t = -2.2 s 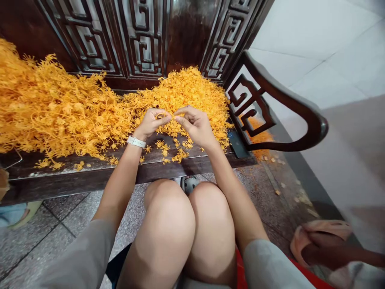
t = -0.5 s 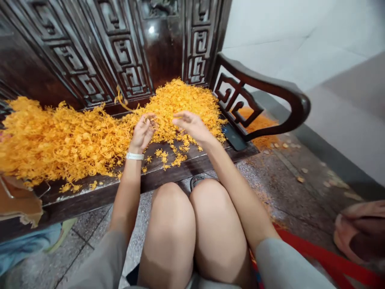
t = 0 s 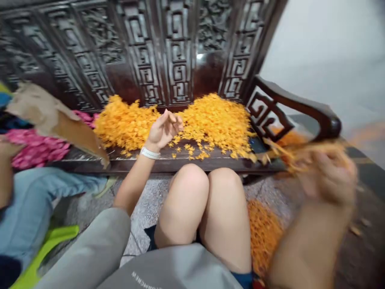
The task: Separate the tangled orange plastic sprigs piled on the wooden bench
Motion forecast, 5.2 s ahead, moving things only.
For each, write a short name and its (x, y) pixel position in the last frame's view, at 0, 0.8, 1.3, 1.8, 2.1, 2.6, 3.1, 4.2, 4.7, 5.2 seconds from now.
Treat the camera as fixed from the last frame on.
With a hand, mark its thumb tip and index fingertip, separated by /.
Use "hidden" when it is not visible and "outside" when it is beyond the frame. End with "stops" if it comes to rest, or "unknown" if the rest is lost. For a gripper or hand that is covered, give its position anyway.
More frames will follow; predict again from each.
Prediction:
branched orange plastic sprig: hidden hidden hidden hidden hidden hidden (164, 112) (166, 97) (187, 110) (201, 86)
left hand: (167, 110)/(180, 123) (132, 90)/(158, 85) (165, 128)/(165, 123) (161, 124)/(160, 123) (161, 110)/(156, 112) (158, 100)/(152, 102) (159, 112)/(157, 116) (127, 99)/(130, 105) (120, 99)/(128, 110) (131, 108)/(124, 109)
right hand: (302, 156)/(305, 155) (188, 67)/(161, 81) (173, 110)/(173, 114) (184, 104)/(177, 109) (177, 110)/(174, 115) (161, 124)/(164, 126) (165, 125)/(159, 118) (179, 98)/(180, 104) (206, 98)/(205, 105) (207, 85)/(199, 94)

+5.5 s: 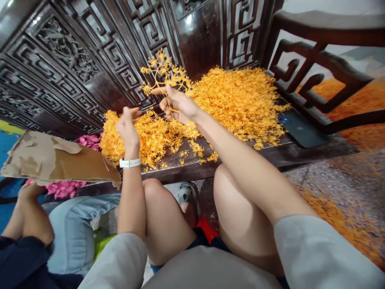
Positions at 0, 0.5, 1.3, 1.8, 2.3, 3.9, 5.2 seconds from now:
branched orange plastic sprig: (164, 79) (141, 93) (159, 97) (157, 97) (134, 95) (143, 100) (143, 102)
left hand: (123, 107)/(139, 111) (143, 101)/(148, 103) (162, 109)/(165, 111) (161, 108)/(164, 113) (142, 107)/(146, 114) (148, 107)/(142, 111) (152, 116)/(145, 118)
right hand: (163, 82)/(155, 98) (151, 110)/(157, 113) (173, 79)/(171, 99) (163, 96)/(172, 106) (202, 76)/(203, 82) (216, 73)/(211, 86) (167, 72)/(176, 94)

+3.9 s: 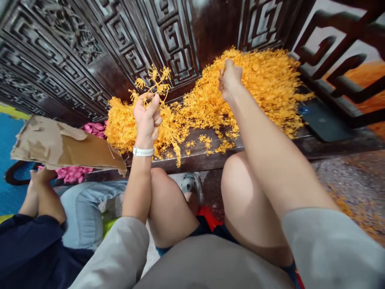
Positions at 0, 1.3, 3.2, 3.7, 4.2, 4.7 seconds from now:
branched orange plastic sprig: (152, 87) (152, 89) (144, 101) (158, 96) (157, 98) (181, 74)
left hand: (157, 95)/(150, 100) (162, 105)/(153, 107) (156, 100)/(153, 109) (164, 95)/(165, 101) (164, 105)/(161, 107) (185, 76)/(194, 82)
right hand: (232, 56)/(225, 72) (179, 53)/(188, 79) (211, 60)/(215, 84) (174, 110)/(177, 110) (167, 112)/(167, 109) (187, 81)/(187, 89)

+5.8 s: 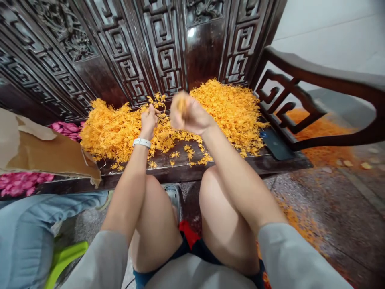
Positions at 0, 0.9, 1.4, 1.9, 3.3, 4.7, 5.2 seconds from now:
branched orange plastic sprig: (155, 106) (149, 105) (152, 105) (143, 106) (145, 107) (154, 111) (167, 115)
left hand: (152, 99)/(158, 113) (168, 112)/(167, 114) (169, 108)/(168, 115) (157, 107)/(156, 111) (149, 111)/(149, 115) (155, 114)/(156, 117) (166, 117)/(166, 119)
right hand: (172, 99)/(173, 113) (170, 105)/(175, 112) (167, 112)/(172, 114) (190, 97)/(189, 103) (178, 95)/(179, 104) (162, 136)/(170, 137) (183, 101)/(181, 108)

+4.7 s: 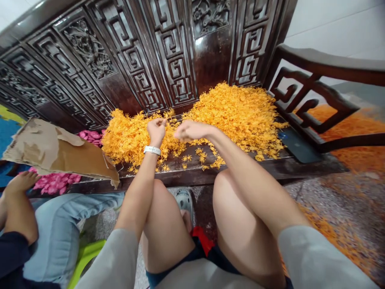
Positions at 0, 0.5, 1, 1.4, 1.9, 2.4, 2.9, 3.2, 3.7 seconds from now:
branched orange plastic sprig: (165, 118) (178, 122) (173, 124) (179, 121) (184, 115) (226, 90) (267, 96) (246, 94) (177, 108)
left hand: (167, 121)/(167, 124) (177, 124)/(177, 125) (174, 127)/(172, 129) (179, 124)/(180, 126) (192, 132)/(190, 133) (214, 134)/(207, 113) (247, 130)/(236, 119) (246, 125)/(237, 129) (204, 107)/(211, 111)
right hand: (174, 141)/(182, 142) (193, 107)/(191, 114) (175, 152)/(177, 151) (194, 109)/(195, 110) (183, 117)/(187, 120) (228, 84)/(230, 98) (278, 73)/(269, 87) (264, 71)/(238, 90) (248, 86)/(246, 100)

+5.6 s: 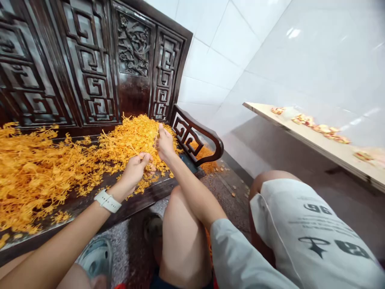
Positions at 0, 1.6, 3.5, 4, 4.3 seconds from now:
branched orange plastic sprig: (137, 153) hidden (102, 114) (110, 110) (119, 111)

